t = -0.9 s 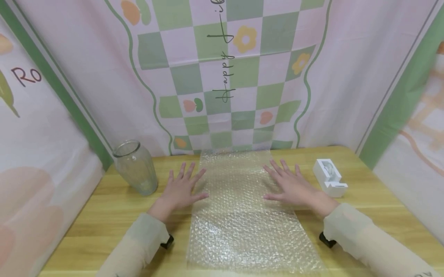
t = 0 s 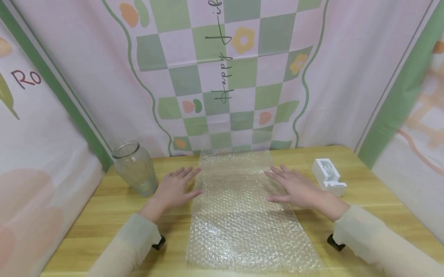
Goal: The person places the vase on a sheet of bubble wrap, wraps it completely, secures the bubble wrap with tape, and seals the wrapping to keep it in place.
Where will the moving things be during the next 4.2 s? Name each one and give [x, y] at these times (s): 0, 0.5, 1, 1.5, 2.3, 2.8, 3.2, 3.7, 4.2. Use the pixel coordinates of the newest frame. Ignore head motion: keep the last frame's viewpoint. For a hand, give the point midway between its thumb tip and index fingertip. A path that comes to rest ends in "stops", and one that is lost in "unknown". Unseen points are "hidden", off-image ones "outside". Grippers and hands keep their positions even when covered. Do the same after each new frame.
left hand: [210, 179] [205, 179] [197, 177] [185, 175] [164, 174] [145, 168] [129, 164] [120, 159] [127, 158]
right hand: [276, 185] [280, 189] [283, 199] [283, 211] [284, 216] stops

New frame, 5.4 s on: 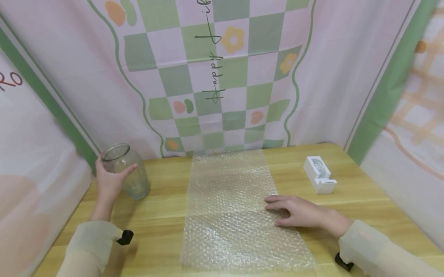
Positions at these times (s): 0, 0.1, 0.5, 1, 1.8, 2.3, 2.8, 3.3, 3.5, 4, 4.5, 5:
clear ribbed glass vase: [128, 172] [128, 172] [128, 172] [127, 173] [132, 171] [134, 173] [139, 171] [148, 173] [150, 172] [158, 174] [168, 177] [179, 181]
left hand: [127, 158] [128, 158] [127, 157] [126, 158] [131, 156] [133, 157] [138, 157] [148, 158] [150, 157] [154, 158] [163, 160] [172, 162]

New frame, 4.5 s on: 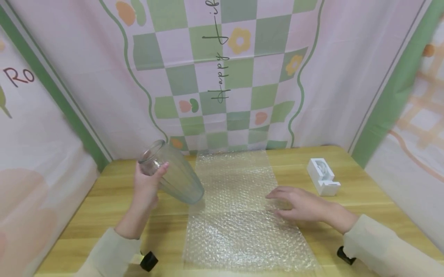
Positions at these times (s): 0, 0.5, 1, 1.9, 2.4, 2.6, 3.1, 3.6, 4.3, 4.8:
clear ribbed glass vase: [173, 174] [184, 178] [196, 182] [217, 193] [223, 194] [227, 193] [235, 200] [241, 214] [245, 224] [246, 226]
left hand: [168, 158] [177, 160] [189, 161] [207, 170] [213, 170] [213, 174] [213, 188] [220, 200] [228, 216] [229, 218]
right hand: [279, 205] [272, 202] [265, 201] [254, 203] [254, 204] [257, 203] [266, 206] [272, 215] [276, 221] [277, 221]

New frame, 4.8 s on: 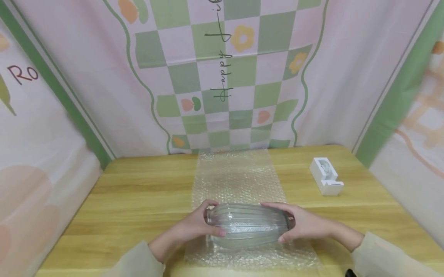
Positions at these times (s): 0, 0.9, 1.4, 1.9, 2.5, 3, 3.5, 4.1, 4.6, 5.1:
left hand: [231, 217] [238, 212] [254, 223] [252, 222] [251, 221] [251, 220] [252, 221] [251, 233] [246, 227] [243, 223]
right hand: [279, 221] [277, 222] [277, 222] [279, 235] [279, 234] [275, 228] [273, 224] [273, 223] stops

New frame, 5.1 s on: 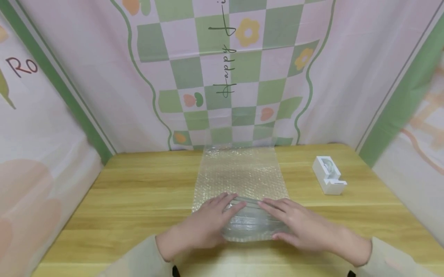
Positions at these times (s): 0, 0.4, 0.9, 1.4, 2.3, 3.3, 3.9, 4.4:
left hand: [245, 222] [245, 219] [244, 218] [245, 214] [246, 208] [246, 211] stops
right hand: [273, 220] [273, 219] [273, 217] [272, 215] [266, 221] [265, 215] stops

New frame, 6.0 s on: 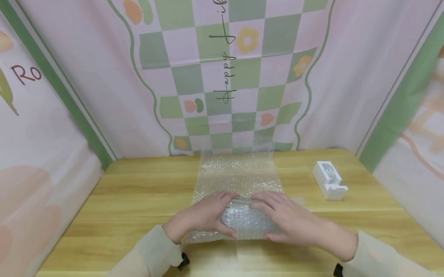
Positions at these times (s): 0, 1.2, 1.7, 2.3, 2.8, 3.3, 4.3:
right hand: [265, 220] [267, 217] stops

